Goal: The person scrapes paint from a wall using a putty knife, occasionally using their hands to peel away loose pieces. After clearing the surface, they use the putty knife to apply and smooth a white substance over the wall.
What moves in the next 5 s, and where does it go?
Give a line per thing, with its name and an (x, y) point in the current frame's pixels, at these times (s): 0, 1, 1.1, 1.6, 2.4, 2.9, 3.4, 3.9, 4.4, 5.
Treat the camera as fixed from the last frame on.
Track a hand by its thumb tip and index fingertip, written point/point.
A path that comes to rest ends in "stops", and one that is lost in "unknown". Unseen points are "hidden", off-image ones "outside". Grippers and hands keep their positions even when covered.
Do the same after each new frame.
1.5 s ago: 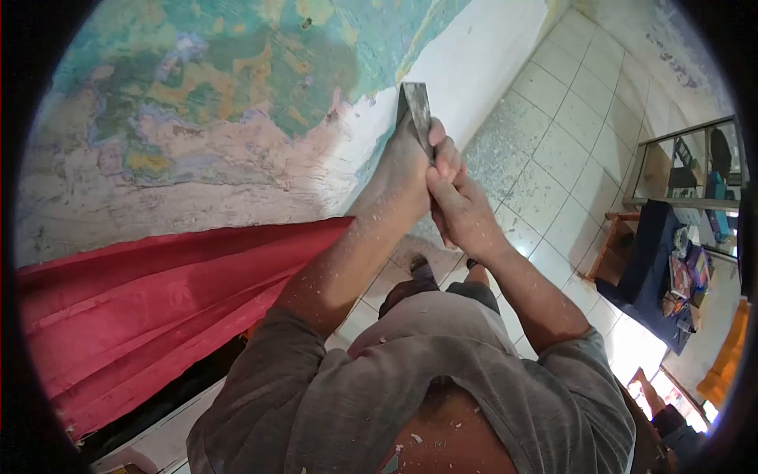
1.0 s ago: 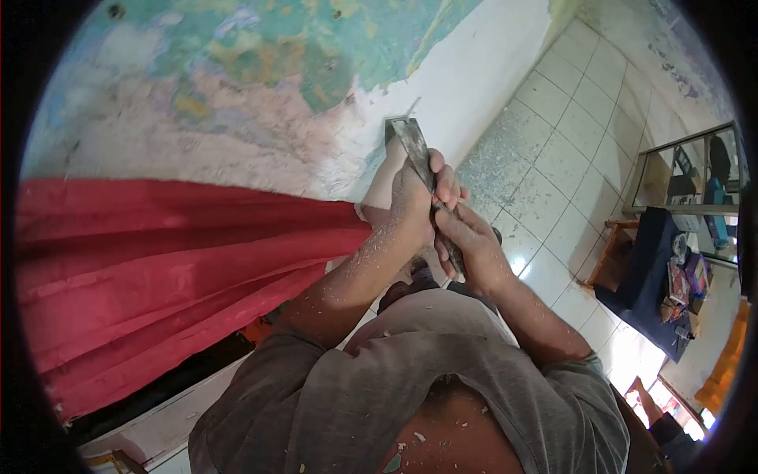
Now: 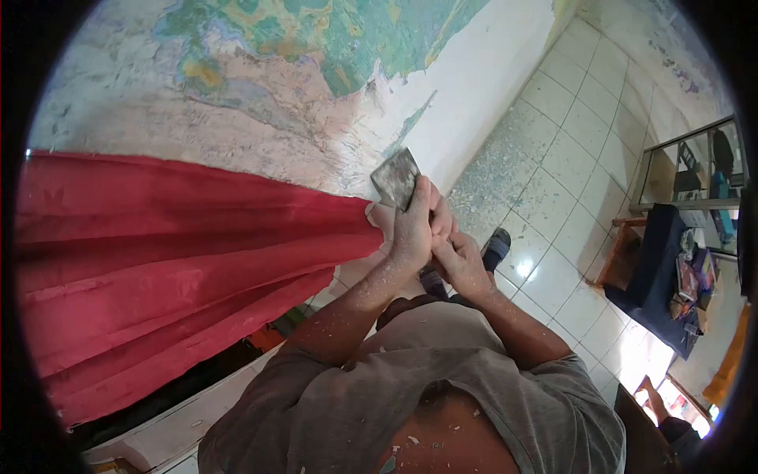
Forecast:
metal putty knife: (409, 193) (424, 145) (431, 178) (432, 127) (436, 193) (424, 163) (425, 160) (428, 124) (443, 151) (432, 138)
left hand: (423, 176)/(433, 208) (444, 133)/(451, 166) (449, 155)/(454, 187) (453, 113)/(454, 142) (450, 168)/(458, 200) (437, 145)/(444, 179) (440, 143)/(445, 171) (447, 116)/(452, 152) (460, 139)/(465, 171) (455, 119)/(461, 150)
right hand: (433, 236)/(430, 247) (457, 193)/(450, 215) (461, 206)/(452, 226) (459, 169)/(451, 198) (461, 225)/(452, 230) (447, 203)/(444, 210) (449, 201)/(442, 210) (451, 174)/(443, 173) (465, 194)/(455, 205) (460, 177)/(453, 175)

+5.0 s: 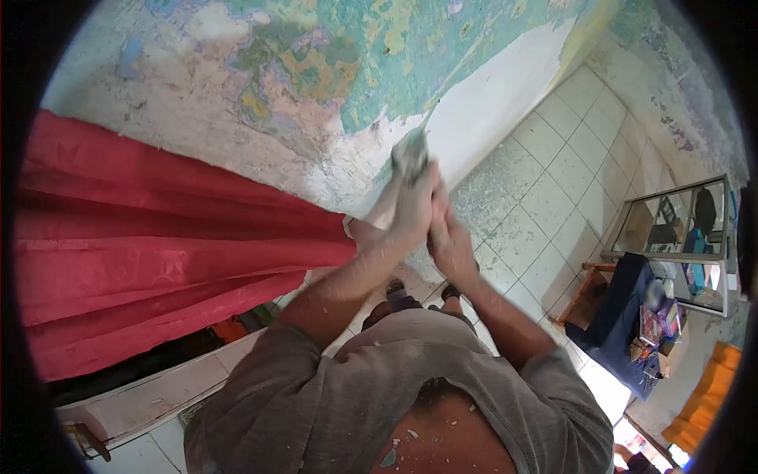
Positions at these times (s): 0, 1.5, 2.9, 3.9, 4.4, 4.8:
metal putty knife: (417, 172) (423, 225) (418, 165) (433, 118) (407, 175) (408, 181)
left hand: (439, 159)/(440, 187) (437, 207)/(437, 234) (436, 152)/(436, 184) (455, 115)/(454, 149) (422, 168)/(423, 202) (421, 177)/(423, 207)
right hand: (435, 210)/(430, 207) (421, 271)/(423, 264) (419, 233)/(426, 219) (428, 205)/(436, 197) (407, 240)/(409, 227) (412, 249)/(417, 234)

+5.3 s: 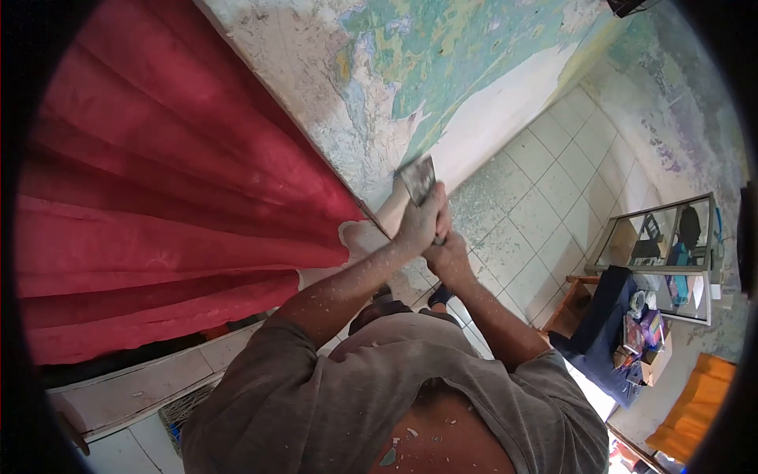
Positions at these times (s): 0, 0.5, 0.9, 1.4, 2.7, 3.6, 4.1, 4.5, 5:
metal putty knife: (423, 193) (425, 210) (432, 213) (420, 174) (431, 158) (446, 141) (441, 180) (447, 177) (447, 185)
left hand: (439, 185)/(438, 214) (437, 190)/(438, 214) (445, 192)/(443, 215) (440, 165)/(441, 190) (450, 146)/(449, 172) (469, 138)/(466, 168) (460, 160)/(458, 186) (470, 158)/(468, 184) (463, 176)/(469, 202)
right hand: (418, 249)/(421, 240) (420, 245)/(426, 228) (425, 248)/(430, 237) (422, 225)/(428, 212) (433, 214)/(436, 202) (444, 208)/(450, 187) (444, 221)/(450, 205) (451, 222)/(458, 202) (443, 244)/(448, 210)

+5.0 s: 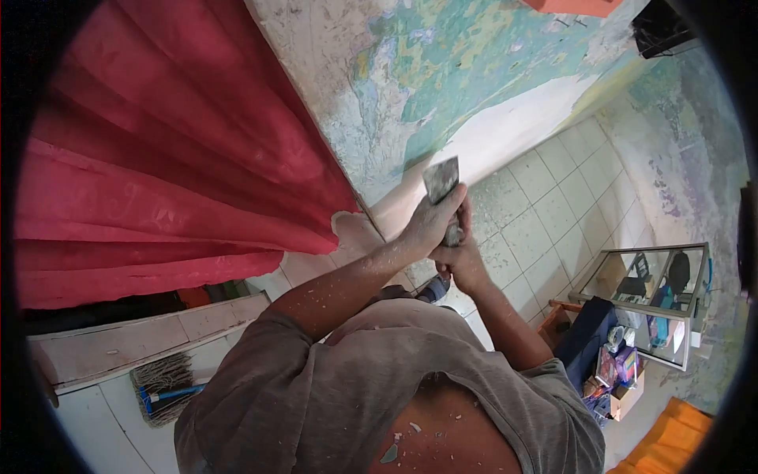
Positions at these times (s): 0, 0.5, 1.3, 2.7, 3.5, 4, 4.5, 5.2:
metal putty knife: (444, 192) (424, 171) (427, 172) (428, 160) (432, 163) (438, 192) (436, 154) (440, 180)
left hand: (461, 186)/(463, 212) (445, 157)/(444, 192) (447, 161)/(443, 200) (448, 144)/(443, 186) (451, 149)/(445, 190) (456, 171)/(451, 209) (458, 146)/(451, 190) (462, 157)/(456, 196)
right hand: (431, 248)/(441, 216) (424, 223)/(430, 219) (425, 225)/(430, 222) (428, 216)/(434, 214) (431, 225)/(437, 229) (433, 240)/(440, 243) (438, 230)/(442, 228) (442, 233)/(450, 243)

